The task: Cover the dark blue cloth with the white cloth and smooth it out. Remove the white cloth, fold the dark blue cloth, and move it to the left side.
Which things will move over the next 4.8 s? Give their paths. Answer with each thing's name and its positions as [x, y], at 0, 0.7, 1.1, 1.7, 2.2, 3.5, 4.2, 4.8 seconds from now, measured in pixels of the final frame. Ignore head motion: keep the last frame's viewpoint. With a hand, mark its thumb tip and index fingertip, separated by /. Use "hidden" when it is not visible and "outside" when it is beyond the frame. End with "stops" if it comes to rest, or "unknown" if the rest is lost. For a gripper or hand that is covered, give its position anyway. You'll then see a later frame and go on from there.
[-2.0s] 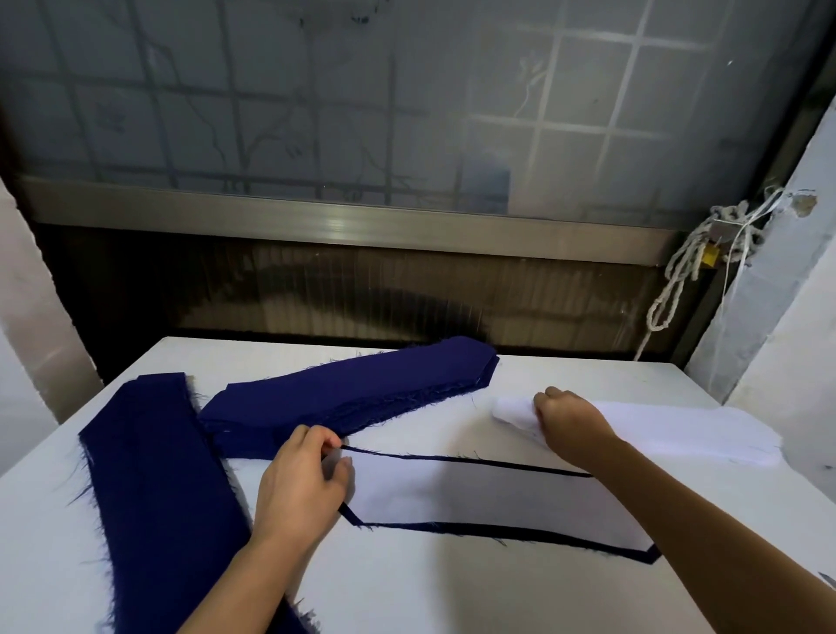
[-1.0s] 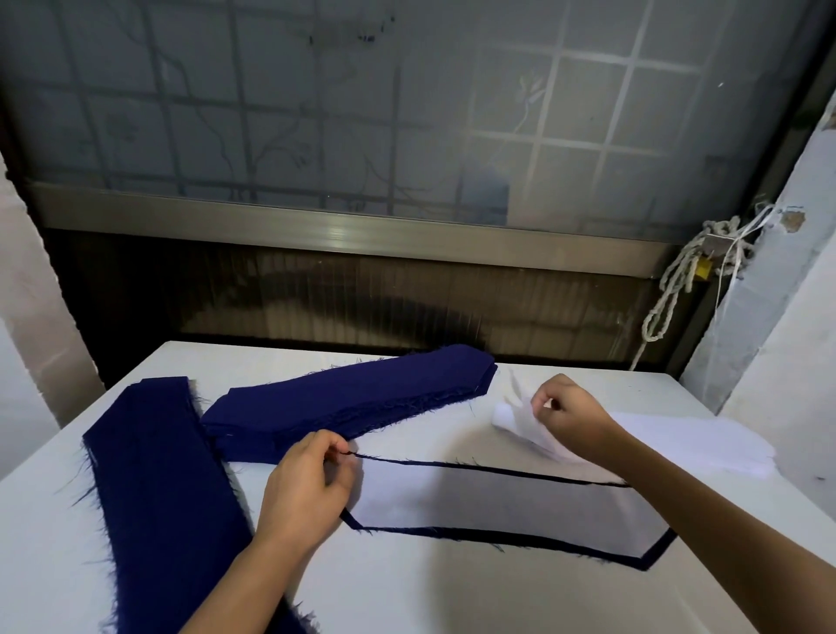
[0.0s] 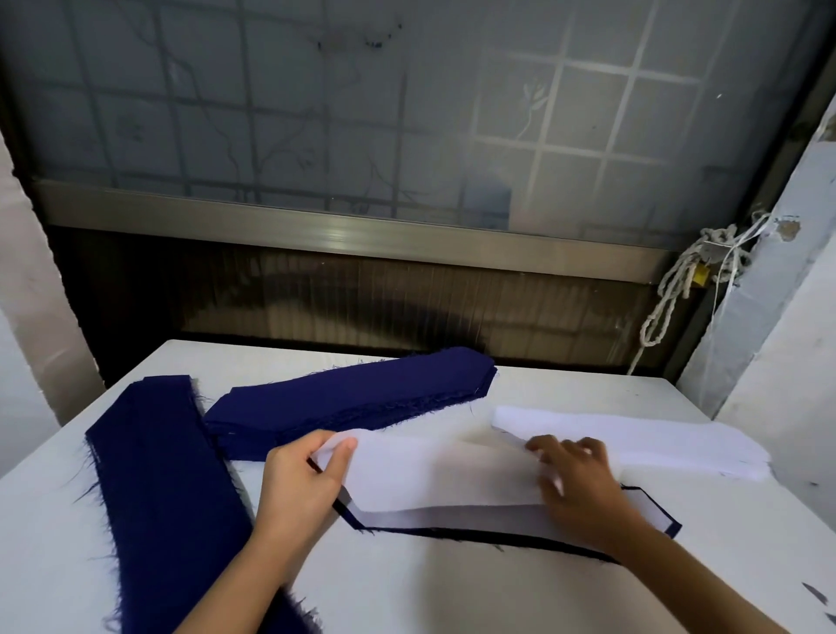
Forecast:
white cloth piece: [464, 475] [499, 505] [500, 504] [513, 505] [513, 505] [513, 505] [513, 505] hidden
dark blue cloth piece: [350, 392] [350, 392] [350, 392] [364, 392] [370, 388] [408, 402] [485, 462] [491, 508]
left hand: [350, 444]/[345, 464] [351, 463]/[326, 485] [347, 464]/[342, 480] [263, 398]/[248, 404] [286, 411]/[286, 413] [356, 444]/[365, 443] [339, 432]/[333, 418] [333, 458]/[339, 463]
right hand: [547, 477]/[525, 444] [648, 505]/[651, 478] [648, 507]/[651, 489] [649, 522]/[658, 506] [647, 526]/[655, 513] [381, 483]/[368, 431] [655, 482]/[652, 486] [655, 498]/[666, 484]

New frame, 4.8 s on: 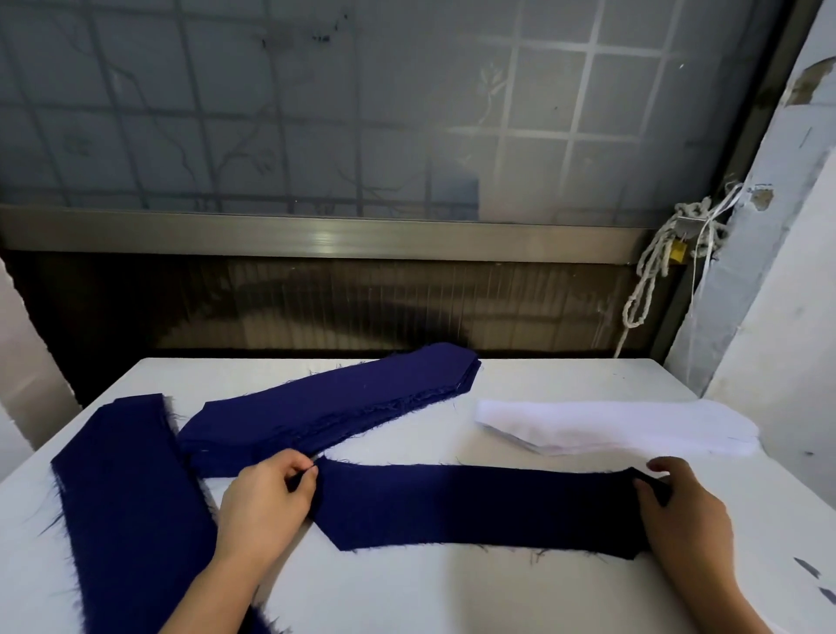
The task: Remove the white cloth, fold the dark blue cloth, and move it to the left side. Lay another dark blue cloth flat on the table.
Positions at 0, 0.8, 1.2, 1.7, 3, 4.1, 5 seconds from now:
dark blue cloth piece: [477, 506] [474, 506] [482, 508] [304, 508] [163, 573] [133, 532] [133, 532]
dark blue cloth piece: [333, 400] [333, 400] [333, 400] [333, 400] [333, 400] [346, 398] [487, 428]
left hand: [310, 468]/[315, 473] [307, 462]/[284, 482] [324, 480]/[315, 458] [167, 388]/[173, 377] [147, 408]/[133, 395] [290, 420]/[279, 412] [427, 516]/[440, 511]
right hand: [641, 483]/[651, 468] [651, 493]/[674, 512] [628, 497]/[634, 474] [477, 556]/[473, 545] [460, 583]/[449, 563] [546, 536]/[545, 530] [468, 507]/[460, 509]

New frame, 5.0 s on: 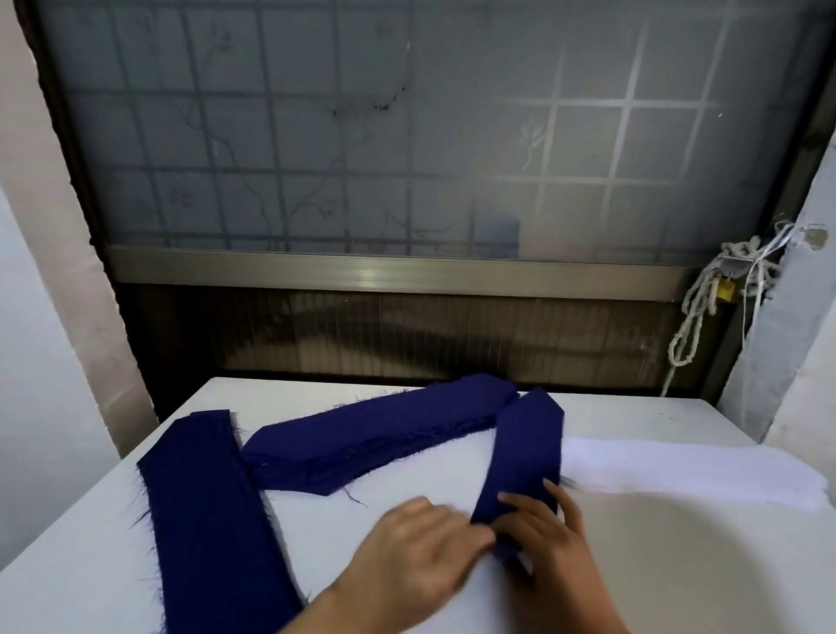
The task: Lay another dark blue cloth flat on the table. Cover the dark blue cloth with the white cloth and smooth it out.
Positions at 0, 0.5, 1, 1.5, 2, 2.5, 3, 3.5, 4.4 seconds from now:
dark blue cloth piece: [525, 457] [505, 504] [522, 538] [520, 551] stops
white cloth piece: [679, 468] [679, 468] [679, 468] [661, 464] [664, 464] [545, 510] [519, 515] [507, 514] [517, 543]
left hand: [466, 538]/[479, 533] [354, 460]/[356, 455] [376, 493]/[370, 486] [377, 498]/[377, 493] [375, 497]/[379, 496] [381, 476]/[397, 522] [383, 505]/[366, 525] [371, 482]/[343, 513] [372, 498]/[363, 509]
right hand: [506, 534]/[498, 537] [661, 505]/[664, 490] [636, 479]/[633, 467] [564, 455]/[561, 446] [585, 434]/[580, 443] [456, 484]/[456, 494] [457, 518]/[438, 484] [674, 531]/[651, 494] [691, 557]/[691, 519]

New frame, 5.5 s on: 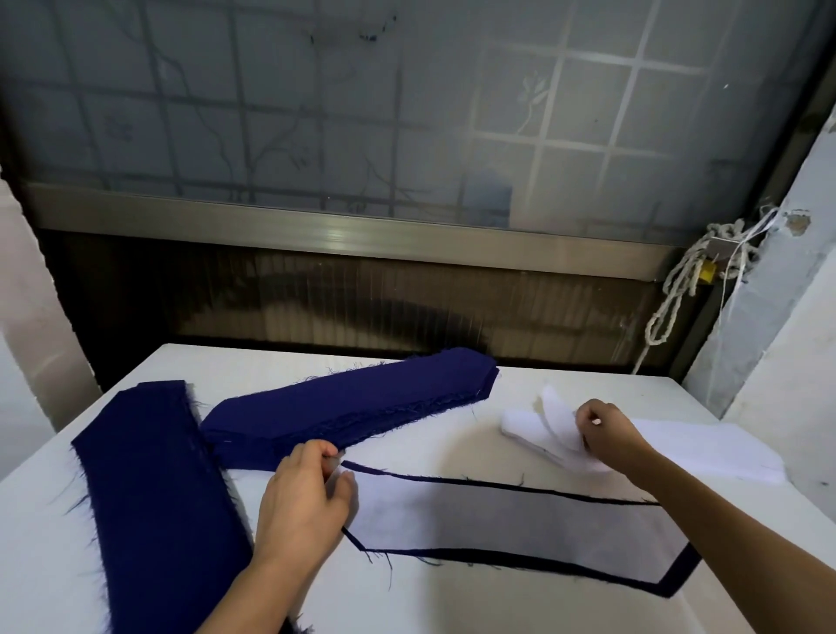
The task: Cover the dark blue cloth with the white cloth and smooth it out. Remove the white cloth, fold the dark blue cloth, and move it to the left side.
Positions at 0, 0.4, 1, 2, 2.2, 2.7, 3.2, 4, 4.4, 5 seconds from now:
white cloth piece: [656, 444] [652, 445] [501, 496] [503, 517] stops
dark blue cloth piece: [350, 400] [350, 400] [350, 400] [350, 400] [350, 400] [350, 400] [362, 399] [365, 397] [366, 397] [442, 428]
left hand: [345, 468]/[336, 449] [356, 465]/[361, 473] [370, 488]/[374, 494] [344, 472]/[326, 504] [349, 471]/[324, 503] [347, 477]/[341, 469] [256, 408]/[245, 414] [264, 419]/[257, 426] [282, 418]/[277, 403] [441, 527]/[454, 502]
right hand: [588, 417]/[587, 432] [559, 408]/[558, 427] [401, 493]/[396, 477] [664, 519]/[664, 494] [668, 521]/[670, 496] [676, 533]/[678, 504] [667, 540]/[679, 513] [662, 544]/[673, 524] [665, 544]/[674, 524] [501, 522]/[507, 452]

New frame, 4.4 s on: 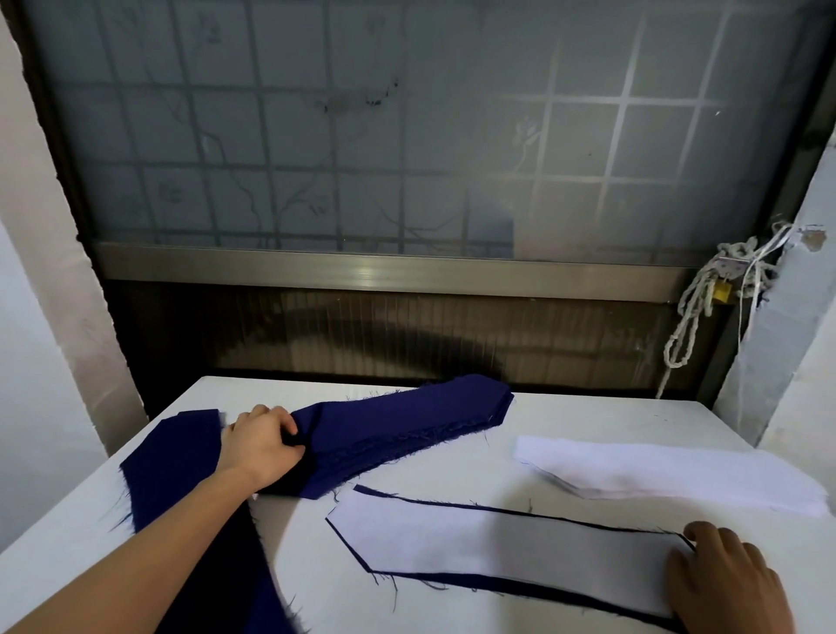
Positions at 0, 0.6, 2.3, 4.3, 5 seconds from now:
dark blue cloth piece: [381, 424] [447, 453] [511, 552] [181, 529] [181, 529]
dark blue cloth piece: hidden [359, 430] [359, 430] [375, 422] [386, 423]
left hand: [300, 444]/[296, 429] [440, 549]/[452, 524] [356, 489]/[341, 490] [296, 427]/[282, 430] [328, 451]/[321, 457]
right hand: [685, 578]/[694, 556] [503, 547]/[507, 476] [669, 558]/[710, 584] [469, 434]/[481, 411] [540, 543]/[549, 540]

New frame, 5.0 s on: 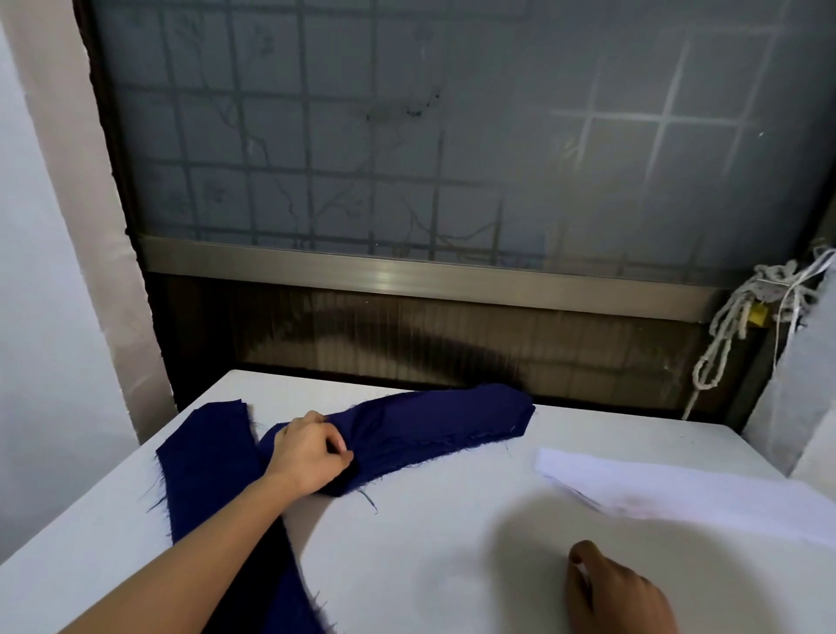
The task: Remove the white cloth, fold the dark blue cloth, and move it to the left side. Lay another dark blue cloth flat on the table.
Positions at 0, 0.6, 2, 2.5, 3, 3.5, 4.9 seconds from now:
dark blue cloth piece: [411, 426] [477, 477] [539, 564] [532, 562] stops
left hand: [353, 450]/[347, 456] [484, 578]/[486, 569] [382, 501]/[378, 499] [368, 493]/[365, 502] [368, 492]/[364, 492] stops
right hand: [564, 557]/[573, 554] [551, 562]/[554, 511] [688, 524]/[690, 507] [595, 471]/[595, 474] [604, 468]/[607, 475] [609, 472]/[609, 483] [601, 486]/[602, 492]

